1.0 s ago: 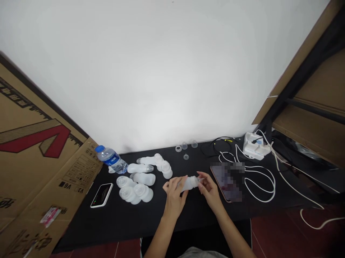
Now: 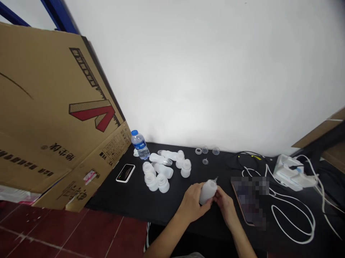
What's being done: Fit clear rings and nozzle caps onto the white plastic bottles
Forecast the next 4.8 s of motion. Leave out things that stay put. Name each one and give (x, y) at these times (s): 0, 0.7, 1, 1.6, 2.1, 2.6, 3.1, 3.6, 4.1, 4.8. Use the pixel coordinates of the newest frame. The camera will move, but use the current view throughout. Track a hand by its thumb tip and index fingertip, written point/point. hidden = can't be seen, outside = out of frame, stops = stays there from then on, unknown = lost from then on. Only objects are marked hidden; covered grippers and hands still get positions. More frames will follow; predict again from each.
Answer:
white plastic bottle: (207, 192) (183, 191) (182, 187) (191, 188) (197, 189) (197, 190) (196, 191) (194, 191) (194, 190) (193, 188)
clear nozzle with screw ring: (214, 183) (183, 177) (185, 174) (201, 178) (207, 183) (208, 183) (207, 183) (204, 184) (203, 182) (198, 179)
clear dome cap: (205, 150) (206, 149) (208, 151) (213, 186) (213, 186) (220, 184) (209, 181) (205, 183) (207, 180) (203, 175)
left hand: (209, 199)/(207, 183) (190, 196)/(185, 180) (187, 191)/(186, 177) (191, 192)/(191, 180) (193, 195)/(194, 183) (194, 195)/(195, 183) (195, 195)/(195, 183) (194, 195)/(194, 184) (195, 195)/(193, 181) (197, 200)/(195, 184)
right hand: (220, 193)/(210, 184) (204, 150)/(204, 148) (209, 149)/(211, 148) (219, 177)/(211, 178) (209, 180)/(207, 185) (224, 180)/(219, 176) (213, 182)/(208, 174) (210, 182)/(209, 186) (208, 183)/(211, 178) (200, 187)/(204, 176)

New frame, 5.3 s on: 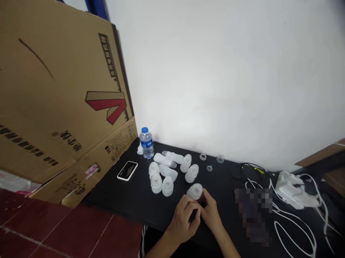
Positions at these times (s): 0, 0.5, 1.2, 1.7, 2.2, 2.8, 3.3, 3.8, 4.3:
clear screw ring: (203, 156) (203, 156) (205, 159) (203, 191) (204, 189) (204, 198) (208, 199) (208, 200) (205, 201)
clear pointed nozzle: (209, 168) (209, 168) hidden hidden (219, 199) (219, 197) (213, 199) (210, 201) (207, 201)
left hand: (197, 212)/(201, 211) (198, 211)/(202, 213) (206, 220)/(211, 224) (204, 211)/(212, 205) (203, 201)/(210, 193) (203, 203)/(207, 194) (205, 204)/(211, 196) (207, 204)/(207, 200) (207, 207)/(203, 203)
right hand: (193, 200)/(194, 192) (207, 188)/(204, 183) (205, 163)/(204, 159) (205, 200)/(204, 196) (218, 200)/(216, 196) (223, 199)/(219, 192) (215, 202)/(214, 196) (213, 206)/(213, 192) (207, 214)/(206, 198)

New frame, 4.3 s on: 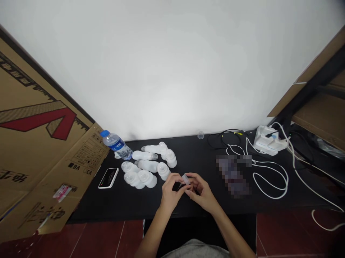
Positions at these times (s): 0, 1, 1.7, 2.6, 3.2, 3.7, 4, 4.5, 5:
clear screw ring: (185, 179) (186, 178) (190, 179) (190, 179) (196, 179) (194, 176) (194, 178) (194, 177) (190, 174)
clear pointed nozzle: (187, 178) (186, 175) (190, 178) (189, 178) (193, 181) (193, 177) (194, 179) (195, 178) (192, 176)
white plastic bottle: (118, 156) (118, 156) (118, 156) (118, 156) (118, 156) (118, 156) (115, 154) (107, 155) (92, 183)
left hand: (187, 184)/(183, 181) (188, 183)/(186, 174) (186, 183)/(189, 178) (187, 183)/(190, 180) (186, 187)/(191, 183) (113, 180)/(116, 179) (112, 149)/(111, 149) (107, 151)/(104, 154) (92, 189)/(93, 179)
right hand: (186, 190)/(185, 176) (184, 194)/(185, 171) (193, 181)/(190, 170) (193, 179)/(188, 174) (198, 175)/(194, 173) (193, 176)/(194, 170) (198, 174)/(190, 173) (194, 177)/(191, 170) (192, 177)/(190, 173)

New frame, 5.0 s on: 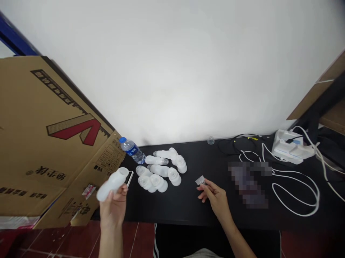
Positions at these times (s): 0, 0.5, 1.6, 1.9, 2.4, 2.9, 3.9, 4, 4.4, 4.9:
clear screw ring: (200, 181) (210, 175) (205, 185) (206, 186) (205, 185) (206, 187) (207, 188) (207, 188) (207, 188) (210, 193)
clear pointed nozzle: (202, 183) (213, 178) (210, 185) (211, 185) (210, 185) (212, 187) (212, 189) (212, 189) (212, 189) (215, 194)
white plastic bottle: (112, 184) (196, 186) (191, 183) (192, 185) (192, 184) (193, 185) (194, 186) (194, 186) (194, 186) (196, 192)
left hand: (112, 190)/(112, 180) (194, 184)/(191, 178) (189, 183)/(186, 178) (189, 183)/(187, 183) (190, 185)/(186, 179) (191, 187)/(187, 177) (192, 188)/(187, 177) (191, 188)/(187, 177) (192, 189)/(187, 178) (195, 193)/(193, 187)
right hand: (202, 184)/(200, 180) (217, 180)/(216, 179) (212, 185)/(210, 184) (214, 186)/(212, 185) (213, 184)/(212, 187) (216, 183)/(217, 196) (211, 190)/(210, 181) (206, 195)/(207, 181) (206, 193)/(205, 185) (208, 200)/(208, 180)

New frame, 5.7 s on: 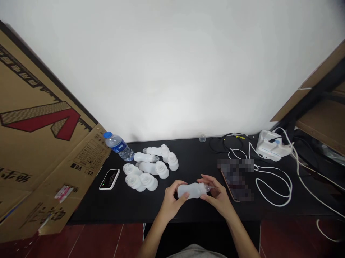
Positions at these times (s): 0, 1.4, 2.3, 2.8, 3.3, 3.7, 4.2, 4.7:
clear screw ring: (203, 189) (201, 184) (196, 180) (195, 178) stops
clear pointed nozzle: (208, 188) (206, 183) (202, 177) (200, 175) stops
white plastic bottle: (189, 191) (188, 188) (184, 184) (183, 183) stops
left hand: (189, 193)/(187, 186) (188, 193)/(187, 180) (185, 188)/(181, 179) (184, 187)/(180, 178) stops
right hand: (201, 195)/(201, 176) (201, 191)/(201, 175) (203, 180)/(214, 166) (226, 176)/(239, 169) (230, 185)/(243, 173) (229, 193)/(246, 175) (226, 197)/(242, 177) (236, 197)/(248, 189)

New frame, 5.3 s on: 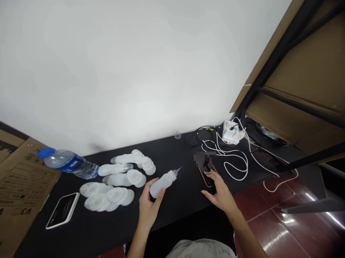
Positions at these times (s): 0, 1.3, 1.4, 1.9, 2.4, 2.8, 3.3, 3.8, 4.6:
clear screw ring: (172, 176) (172, 176) (172, 176) (172, 176) (172, 175) (169, 172) (168, 171) (165, 171) (171, 174)
clear pointed nozzle: (176, 172) (177, 172) (177, 172) (176, 172) (177, 171) (172, 168) (171, 167) (168, 166) (175, 170)
clear dome cap: (177, 135) (177, 135) (177, 135) (177, 135) (177, 135) (175, 135) (173, 142) (181, 160) (174, 170)
right hand: (204, 189)/(207, 176) (222, 180)/(220, 177) (223, 180)/(220, 176) (211, 177)/(210, 171) (188, 156)/(184, 150) (175, 137)/(175, 135) (172, 145)/(172, 137) (182, 161)/(184, 154) (170, 184)/(176, 164)

